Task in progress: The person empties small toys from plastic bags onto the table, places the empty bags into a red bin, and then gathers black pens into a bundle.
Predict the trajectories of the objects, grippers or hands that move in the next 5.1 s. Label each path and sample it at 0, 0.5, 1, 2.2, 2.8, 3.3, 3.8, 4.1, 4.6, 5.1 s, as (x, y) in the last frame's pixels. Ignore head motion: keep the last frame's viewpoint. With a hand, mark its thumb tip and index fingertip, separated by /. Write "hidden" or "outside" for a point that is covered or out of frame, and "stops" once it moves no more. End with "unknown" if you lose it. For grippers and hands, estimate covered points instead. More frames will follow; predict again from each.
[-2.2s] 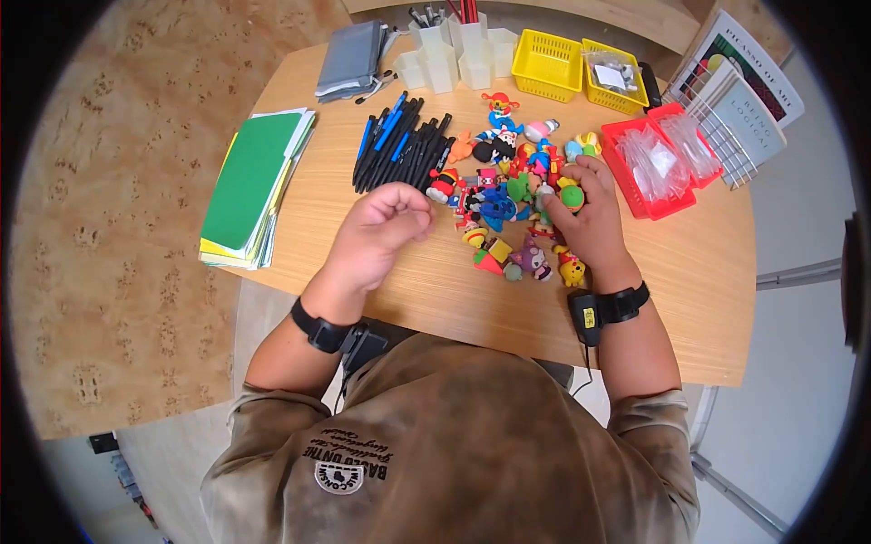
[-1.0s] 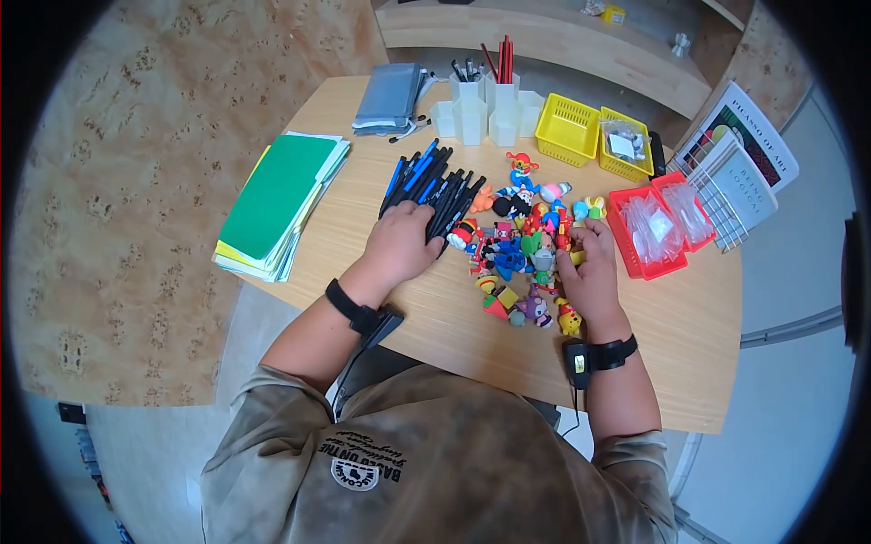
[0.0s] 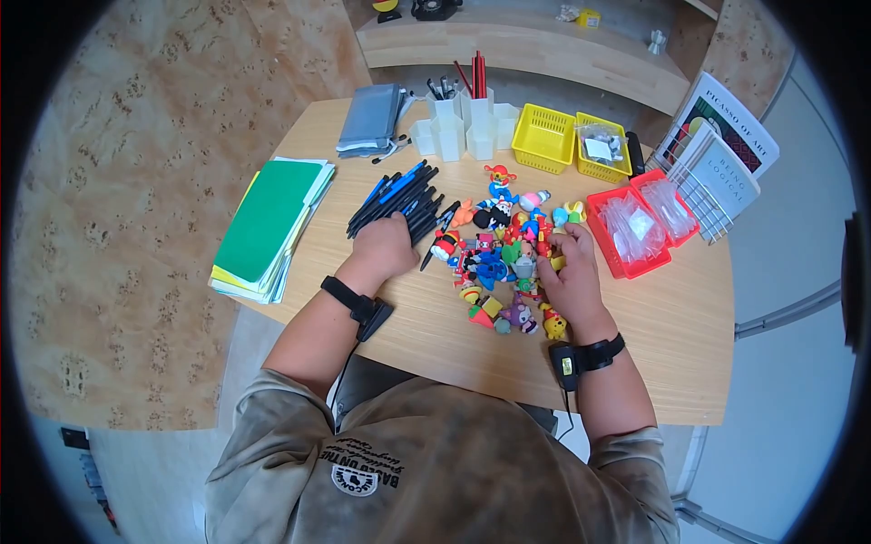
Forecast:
bunch of black pens: (407, 209) (406, 210) (405, 209) (399, 204) (400, 209) (411, 206) (410, 200) (408, 191) (403, 188) (398, 188)
left hand: (409, 250)/(395, 232) (405, 254)/(392, 235) (400, 254)/(388, 239) (400, 244)/(392, 228) (392, 232)/(374, 217) (412, 235)/(406, 211) (412, 234)/(418, 221) (412, 233)/(425, 216) (420, 225)/(431, 215) (433, 215)/(437, 204)

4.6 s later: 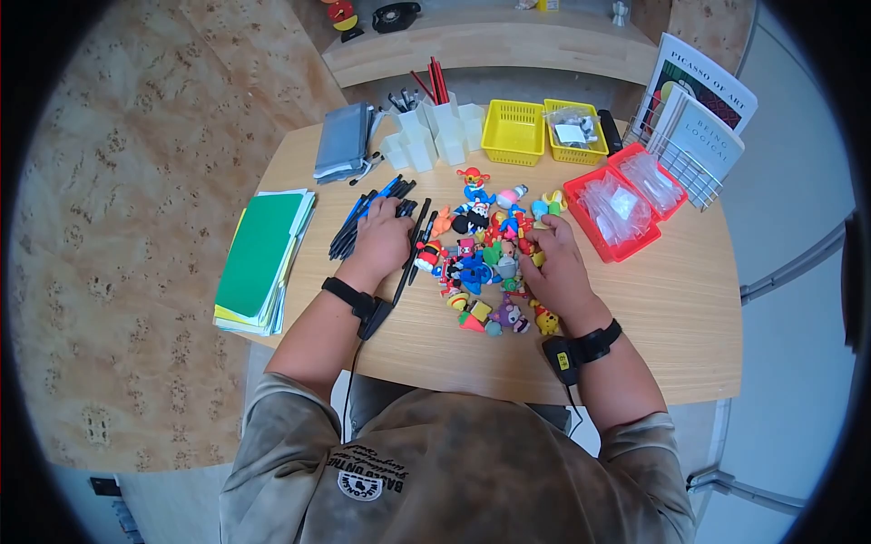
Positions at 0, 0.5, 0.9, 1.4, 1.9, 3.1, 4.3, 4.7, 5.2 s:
bunch of black pens: (381, 205) (376, 206) (401, 220) (376, 238) stops
left hand: (401, 239)/(410, 228) (412, 228)/(415, 216) (394, 207)/(393, 209) (411, 283)/(413, 290) (438, 296)/(439, 302) (415, 301)/(416, 309) (424, 301)/(426, 298) (425, 312)/(434, 309) (430, 292)/(447, 260)
right hand: (524, 257)/(531, 234) (524, 257)/(530, 234) (525, 258)/(530, 236) (534, 251)/(536, 238) (426, 309)/(414, 282) (456, 256)/(458, 250) (449, 269)/(445, 260) (452, 270)/(447, 264) (441, 282)/(440, 274)

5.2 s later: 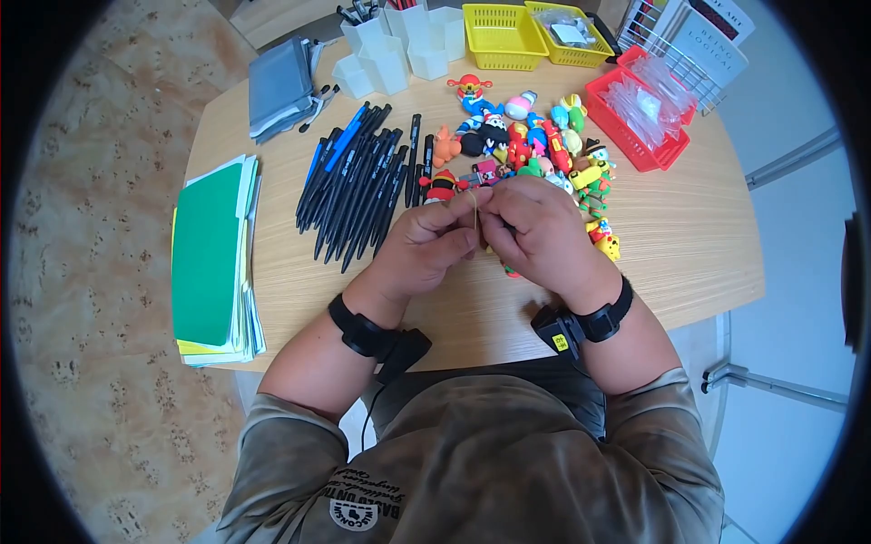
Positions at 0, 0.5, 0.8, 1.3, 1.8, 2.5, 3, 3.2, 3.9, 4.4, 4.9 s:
bunch of black pens: (355, 185) (355, 185) (355, 185) (355, 185) (355, 185) (355, 185) (355, 185) (355, 185) (330, 173) (319, 178) (332, 179)
thin rubber band: (476, 215) (469, 217) (469, 216) (484, 228) (473, 240) hidden hidden hidden hidden hidden hidden
left hand: (474, 241)/(490, 191) (466, 227)/(483, 208) (469, 230)/(481, 224) (476, 237)/(480, 240) (474, 252)/(474, 261) (464, 234)/(465, 249) (472, 233)/(470, 229) (454, 214)/(445, 196) (373, 188)/(359, 155) (368, 195)/(369, 152) (403, 211)/(407, 188)
right hand: (489, 223)/(490, 212) (486, 233)/(485, 225) (486, 230)/(483, 220) (494, 222)/(495, 215) (480, 244)/(479, 246) (483, 232)/(480, 231) (485, 224)/(481, 224) (485, 222)/(482, 222) (482, 227)/(480, 227) (477, 231)/(472, 230) (475, 230)/(473, 228)

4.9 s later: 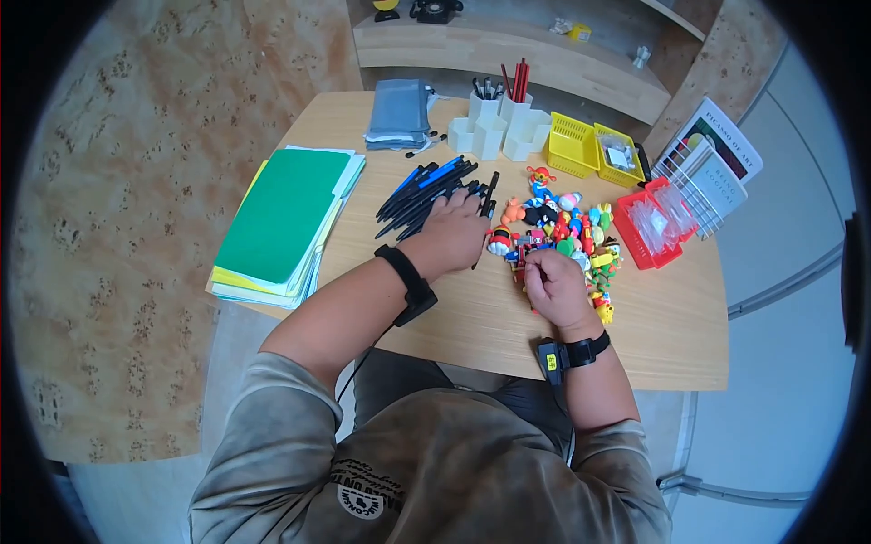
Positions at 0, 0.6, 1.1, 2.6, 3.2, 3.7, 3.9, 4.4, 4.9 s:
bunch of black pens: (427, 201) (438, 202) (438, 196) (457, 192) (448, 191) (442, 189) (439, 183) (439, 183) (445, 189)
left hand: (475, 242)/(482, 229) (490, 245)/(498, 227) (494, 222)/(490, 219) (476, 234)/(454, 201) (467, 234)/(455, 212) (463, 230)/(457, 216) (461, 223)/(451, 209) (446, 207)/(436, 199) (447, 210)/(431, 196)

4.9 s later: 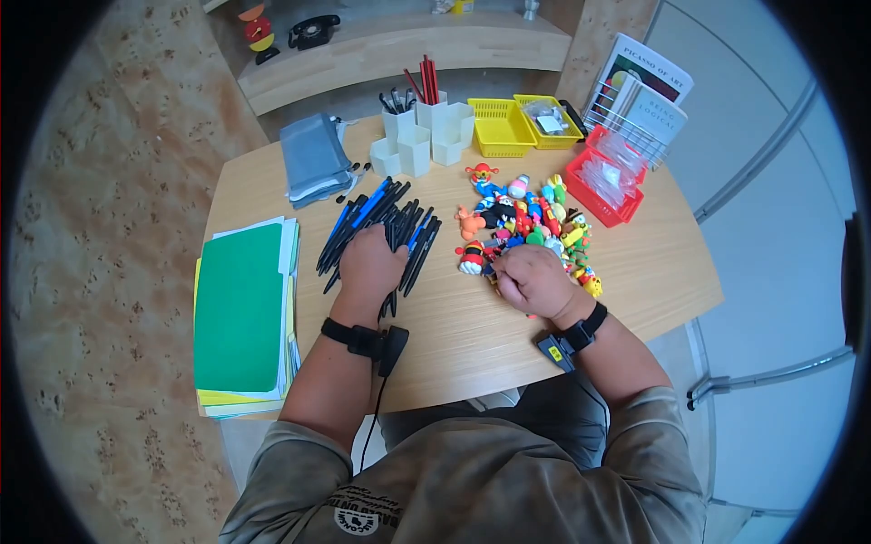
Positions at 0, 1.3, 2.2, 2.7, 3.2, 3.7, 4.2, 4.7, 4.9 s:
left hand: (403, 248)/(380, 239) (400, 232)/(396, 225) (428, 276)/(412, 270) (403, 263)/(386, 258) (402, 263)/(388, 255) (402, 269)/(386, 260) (397, 269)/(385, 257) (399, 270)/(386, 254) (398, 268)/(388, 251)
right hand: (501, 276)/(498, 270) (456, 292)/(451, 287) stops

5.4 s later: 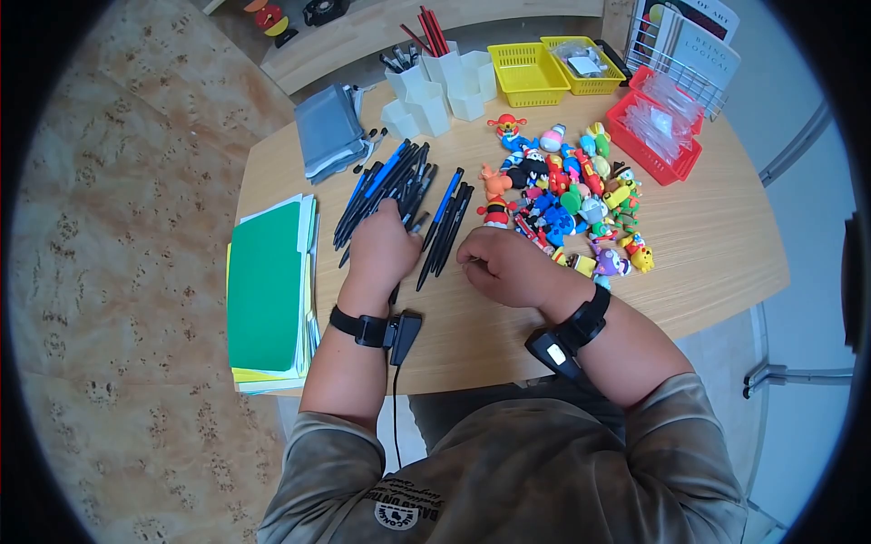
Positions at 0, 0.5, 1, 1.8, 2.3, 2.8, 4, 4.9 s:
bunch of black pens: (406, 196) (401, 195) (367, 195) (335, 204) (336, 206) (365, 197) (409, 214) (406, 226)
single black pen: hidden hidden (396, 286) (394, 272) (426, 270) (444, 212) (430, 215) (428, 225)
left hand: (409, 237)/(394, 220) (408, 230)/(393, 211) (399, 204)/(371, 184) (358, 194)/(335, 188) (361, 197)/(337, 190) (387, 200)/(369, 183) (446, 233)/(438, 222) (442, 245)/(437, 226)
right hand: (473, 269)/(465, 263) (472, 269)/(466, 264) (469, 265)/(465, 259) (464, 280)/(464, 270) (434, 300)/(450, 291) (448, 261)/(465, 263) (480, 245)/(477, 235) (474, 261)/(469, 254)

